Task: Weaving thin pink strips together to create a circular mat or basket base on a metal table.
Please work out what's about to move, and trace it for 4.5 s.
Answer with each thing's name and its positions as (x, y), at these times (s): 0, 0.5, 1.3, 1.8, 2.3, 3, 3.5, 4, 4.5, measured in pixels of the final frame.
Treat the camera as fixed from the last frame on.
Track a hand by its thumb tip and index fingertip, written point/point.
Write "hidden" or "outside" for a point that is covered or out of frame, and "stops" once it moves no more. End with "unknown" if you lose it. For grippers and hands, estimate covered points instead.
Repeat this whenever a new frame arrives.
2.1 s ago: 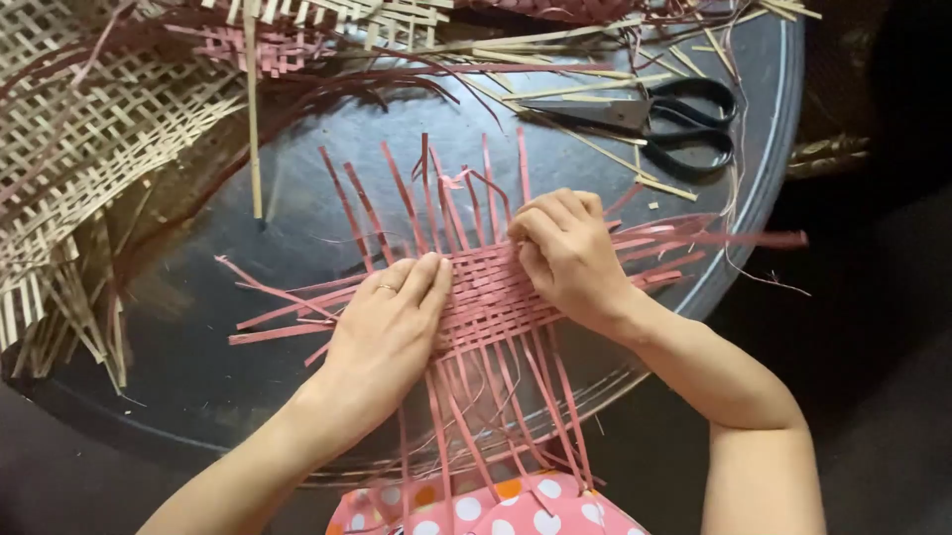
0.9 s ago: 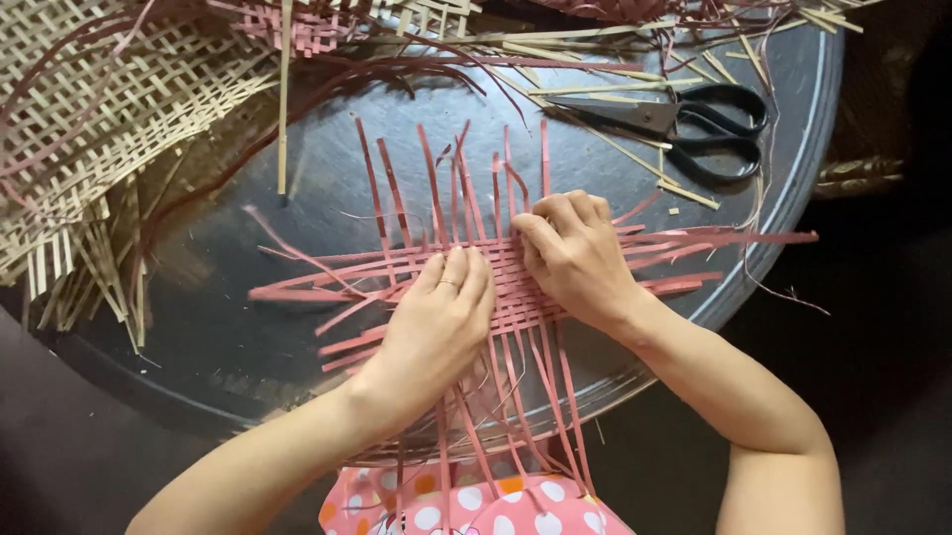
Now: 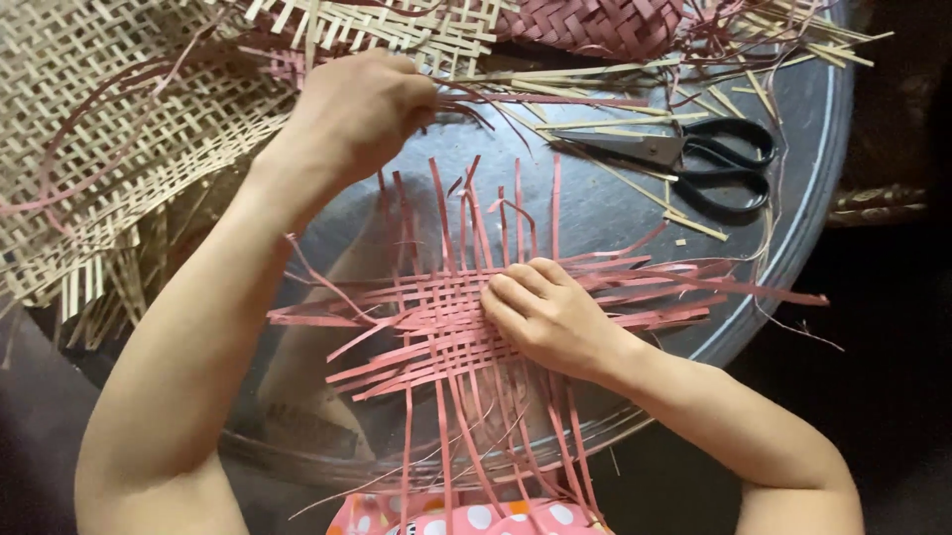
pink woven mat: (464, 320) (476, 330) (472, 324) (460, 344) (460, 344) (461, 328) stops
long pink strip: (498, 98) (546, 102) (529, 35) (420, 211) outside (229, 228) (340, 192) (367, 207) (394, 233)
left hand: (434, 108)/(428, 113) (518, 94)/(512, 103) (393, 34)/(414, 27) (247, 390)/(262, 331) (38, 309)/(54, 299) (337, 204)/(357, 187) (328, 216)/(340, 204) (357, 227)/(373, 214) (399, 251)/(403, 229)
right hand: (490, 302)/(486, 294) (497, 303)/(489, 300) (495, 304)/(489, 300) (529, 288)/(522, 277) (480, 332)/(451, 319) (418, 257)/(401, 232) (438, 254)/(431, 246) (437, 259)/(440, 258) (433, 263)/(433, 253)

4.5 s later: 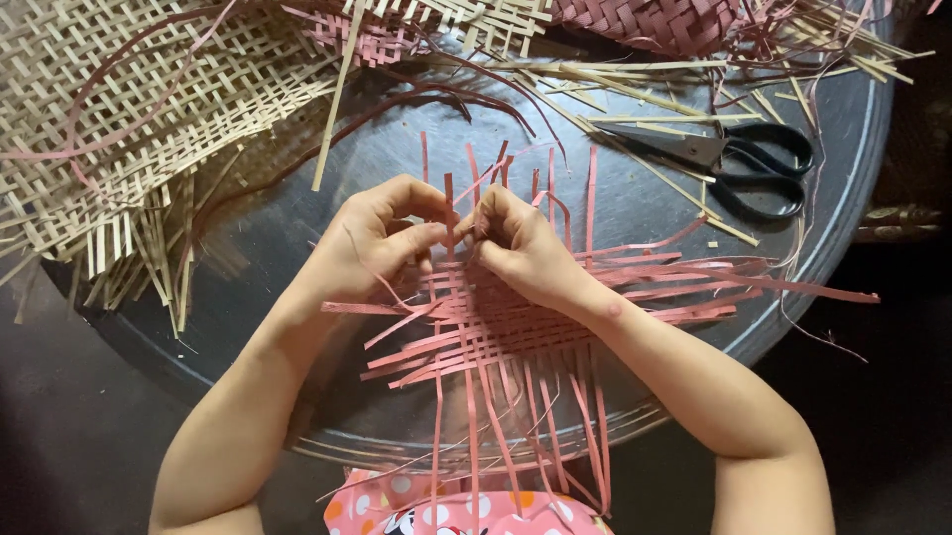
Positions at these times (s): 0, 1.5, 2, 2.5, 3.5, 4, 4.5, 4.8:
pink woven mat: (503, 315) (511, 314) (509, 314) (500, 312) (505, 313) (516, 311) (522, 315) (529, 311)
long pink strip: (443, 213) (465, 217) (466, 226) (475, 210) (461, 197) (460, 184) (474, 220) (489, 223)
left hand: (443, 232)/(449, 210) (449, 229)/(458, 221) (450, 239)/(463, 234) (469, 241)/(477, 233) (449, 242)/(478, 225) (454, 242)/(476, 220) (467, 247)/(482, 228) (419, 230)/(443, 218)
right hand: (474, 246)/(477, 236) (492, 221)/(485, 181) (490, 218)/(478, 209) (487, 217)/(472, 209) (495, 209)/(487, 198) (491, 215)/(480, 204) (491, 209)/(486, 204) (500, 209)/(498, 219)

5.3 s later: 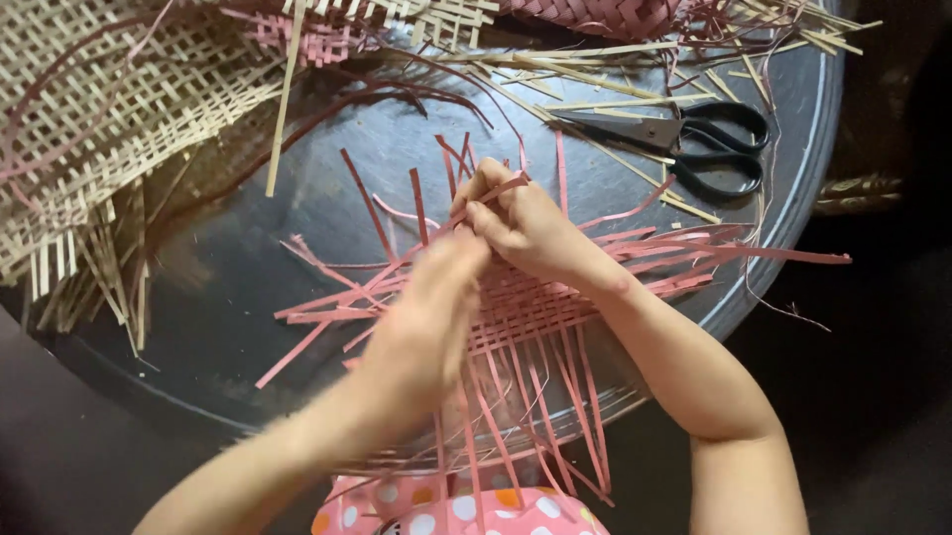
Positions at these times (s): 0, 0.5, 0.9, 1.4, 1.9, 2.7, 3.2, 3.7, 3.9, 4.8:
long pink strip: (451, 223) (452, 227) (457, 235) (457, 230) (469, 223) (467, 217) (469, 223) (463, 225) (460, 237) (472, 233)
left hand: (466, 303)/(484, 254) (446, 237)/(453, 226) (447, 236)/(458, 231) (451, 240)/(462, 232) (461, 235)/(466, 236) (463, 234)/(462, 236) (471, 237)/(466, 233) (468, 232)/(467, 231) (450, 237)/(456, 235) (462, 243)/(470, 231)
right hand: (469, 205)/(465, 209) (471, 231)/(465, 222) (477, 239)/(476, 231) (474, 236)/(464, 229) (487, 219)/(467, 201) (475, 214)/(474, 215) (480, 219)/(478, 217) (465, 231)/(470, 228) (472, 228)/(482, 225) (529, 234)/(520, 231)

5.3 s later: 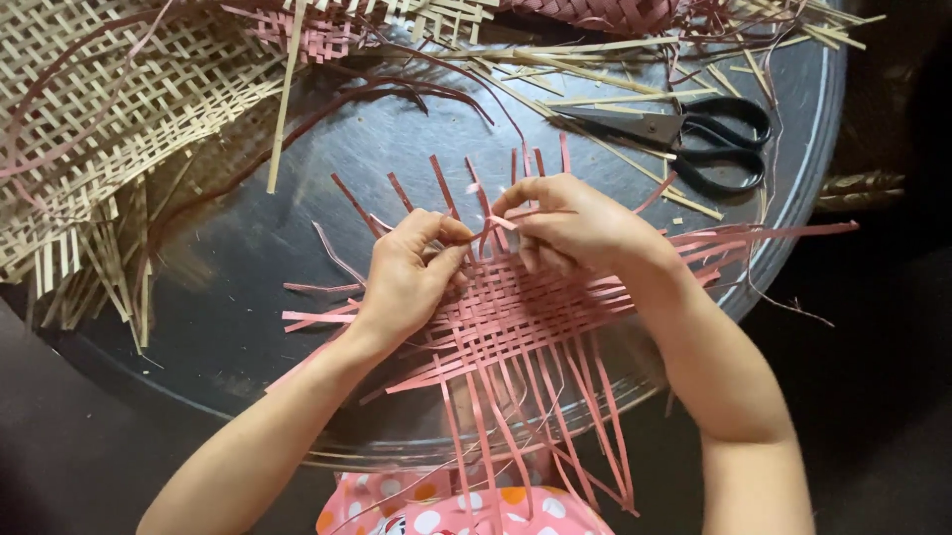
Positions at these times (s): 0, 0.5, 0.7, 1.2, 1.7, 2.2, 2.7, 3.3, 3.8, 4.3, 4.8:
right hand: (510, 221)/(493, 215) (506, 233)/(509, 226) (515, 256)/(515, 251) (548, 235)/(528, 213) (554, 209)/(530, 197) (531, 221)/(527, 222) (526, 200)/(520, 205) (560, 226)/(537, 196) (544, 219)/(534, 200) (557, 241)/(536, 220) (593, 216)/(584, 182)

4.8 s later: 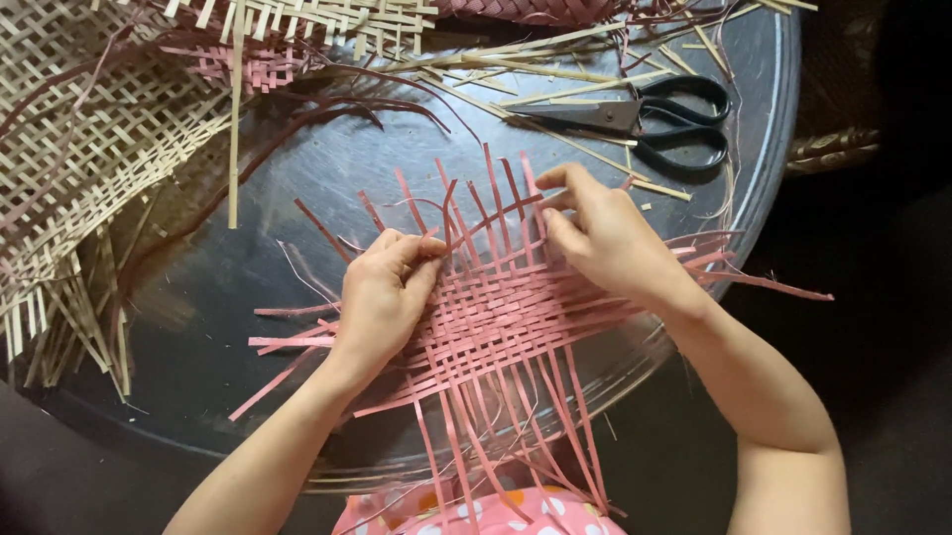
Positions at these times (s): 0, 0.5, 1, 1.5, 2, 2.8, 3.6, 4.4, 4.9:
left hand: (434, 263)/(443, 251) (433, 264)/(442, 252) (435, 265)/(446, 251) (436, 275)/(423, 224) (440, 288)/(451, 261) (439, 290)/(447, 276) (462, 290)/(453, 275) (473, 298)/(460, 269) (462, 294)/(438, 262)
right hand: (552, 215)/(540, 182) (546, 223)/(537, 208) (543, 223)/(524, 208) (542, 211)/(532, 196) (555, 222)/(555, 208) (586, 213)/(584, 201) (511, 279)/(503, 250) (504, 286)/(503, 260) (474, 294)/(470, 250)

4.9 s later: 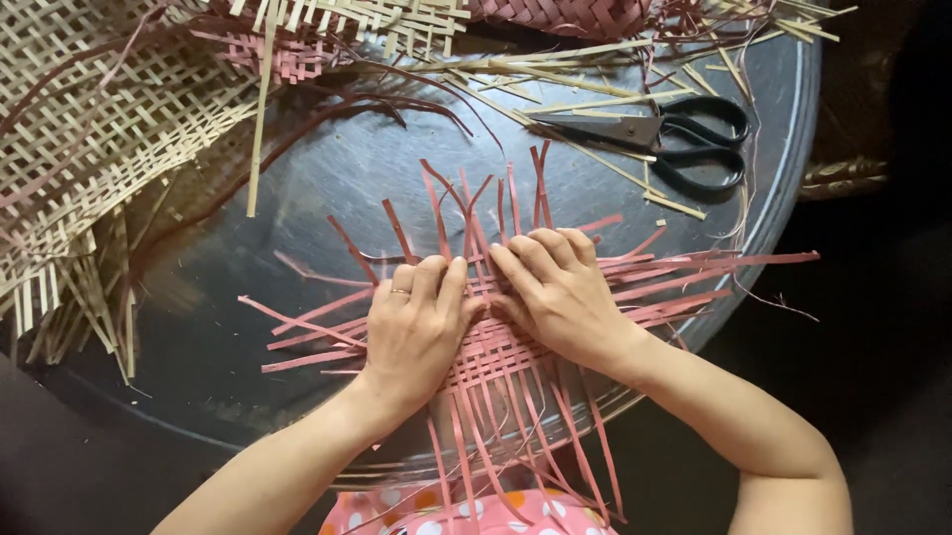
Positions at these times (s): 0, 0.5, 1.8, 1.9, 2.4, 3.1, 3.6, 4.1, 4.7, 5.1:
pink woven mat: (483, 320) (482, 316) (456, 326) (460, 326) (469, 327) (468, 330) (448, 333) (452, 331) (467, 314) (474, 313)
long pink strip: (476, 259) (468, 260) (439, 275) (443, 275) (448, 278) (455, 277) (424, 276) (429, 274) (444, 268) (452, 267)
left hand: (482, 294)/(460, 259) (482, 295)/(457, 259) (434, 338)/(409, 320) (438, 344)/(422, 307) (447, 378)/(431, 295) (448, 369)/(444, 286) (386, 359)/(385, 356) (404, 332)/(396, 330) (412, 328)/(412, 324) (402, 320)/(400, 317)
right hand: (492, 294)/(492, 250) (494, 289)/(479, 257) (489, 281)/(473, 266) (491, 286)/(471, 268) (500, 292)/(460, 273) (491, 296)/(463, 284) (490, 285)/(452, 281) (479, 296)/(450, 282) (436, 386)/(417, 383) (429, 388)/(416, 372)

